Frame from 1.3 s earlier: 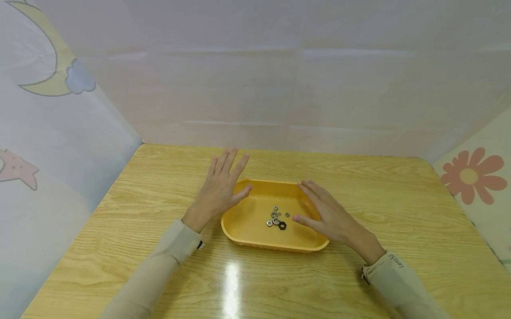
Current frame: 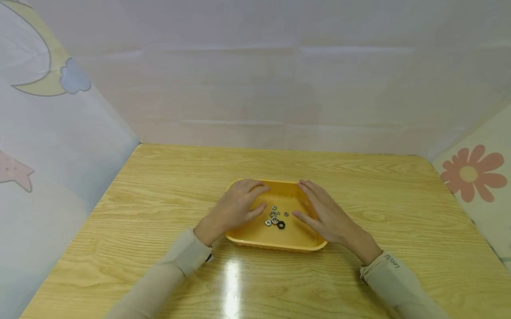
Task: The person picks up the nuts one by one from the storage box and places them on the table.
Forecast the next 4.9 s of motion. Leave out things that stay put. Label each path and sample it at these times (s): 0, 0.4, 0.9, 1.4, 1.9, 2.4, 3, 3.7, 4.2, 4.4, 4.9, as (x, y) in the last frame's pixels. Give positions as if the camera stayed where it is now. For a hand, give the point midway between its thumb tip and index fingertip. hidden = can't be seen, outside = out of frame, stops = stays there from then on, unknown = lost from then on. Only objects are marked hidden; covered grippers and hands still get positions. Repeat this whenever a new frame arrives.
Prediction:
small silver hex nut: (268, 222) (268, 222) (268, 222) (268, 222) (268, 222) (268, 222) (263, 212) (264, 206) (259, 201) (256, 199) (247, 196)
left hand: (273, 198) (278, 206) (278, 213) (277, 219) (275, 226) (275, 227) (270, 215) (270, 208) (266, 204) (262, 202) (253, 199)

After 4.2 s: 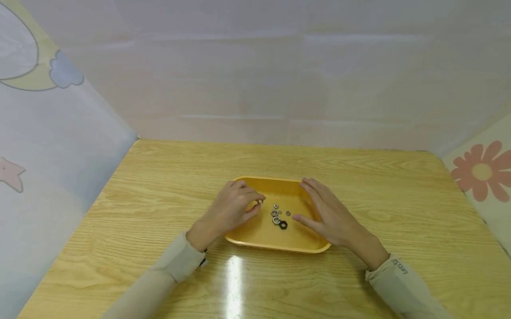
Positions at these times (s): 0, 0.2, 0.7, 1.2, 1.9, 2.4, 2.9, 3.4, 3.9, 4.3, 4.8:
small silver hex nut: (260, 201) (257, 200) (248, 196) (239, 191) (221, 187) (211, 187) (204, 189) (200, 189) (197, 190) (194, 190) (192, 193)
left hand: (267, 204) (263, 202) (254, 199) (246, 194) (227, 190) (217, 189) (209, 191) (205, 191) (202, 191) (200, 192) (197, 195)

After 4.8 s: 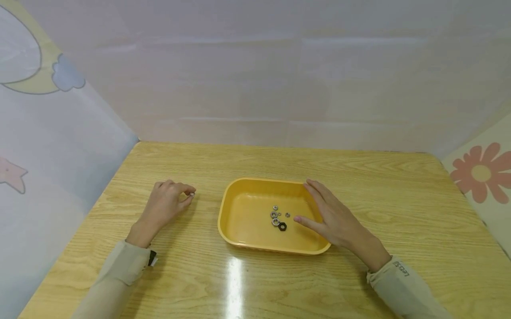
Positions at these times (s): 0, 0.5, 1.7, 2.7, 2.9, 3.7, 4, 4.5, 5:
left hand: (197, 196) (197, 200) (196, 201) (201, 197) (203, 196) (211, 193) (214, 193) (220, 193) (230, 193)

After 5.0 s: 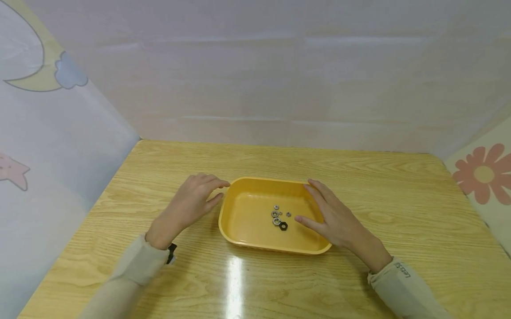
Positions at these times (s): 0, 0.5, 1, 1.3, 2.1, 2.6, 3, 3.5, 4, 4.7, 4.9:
left hand: (231, 192) (239, 195) (247, 197) (250, 198) (258, 202) (264, 205) (271, 209) (276, 213) (280, 216) (286, 220) (287, 221)

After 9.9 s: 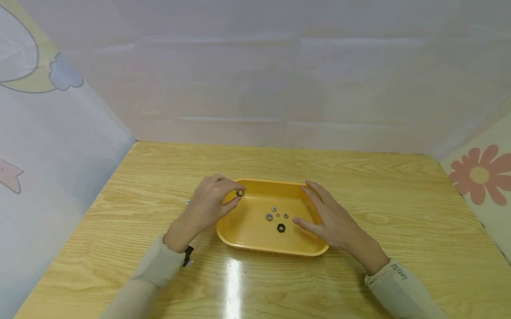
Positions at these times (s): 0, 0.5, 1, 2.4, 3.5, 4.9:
large silver hex nut: (240, 192) (231, 191) (224, 189) (207, 192) (202, 195) (196, 199)
left hand: (247, 196) (238, 194) (232, 193) (214, 195) (208, 198) (205, 202)

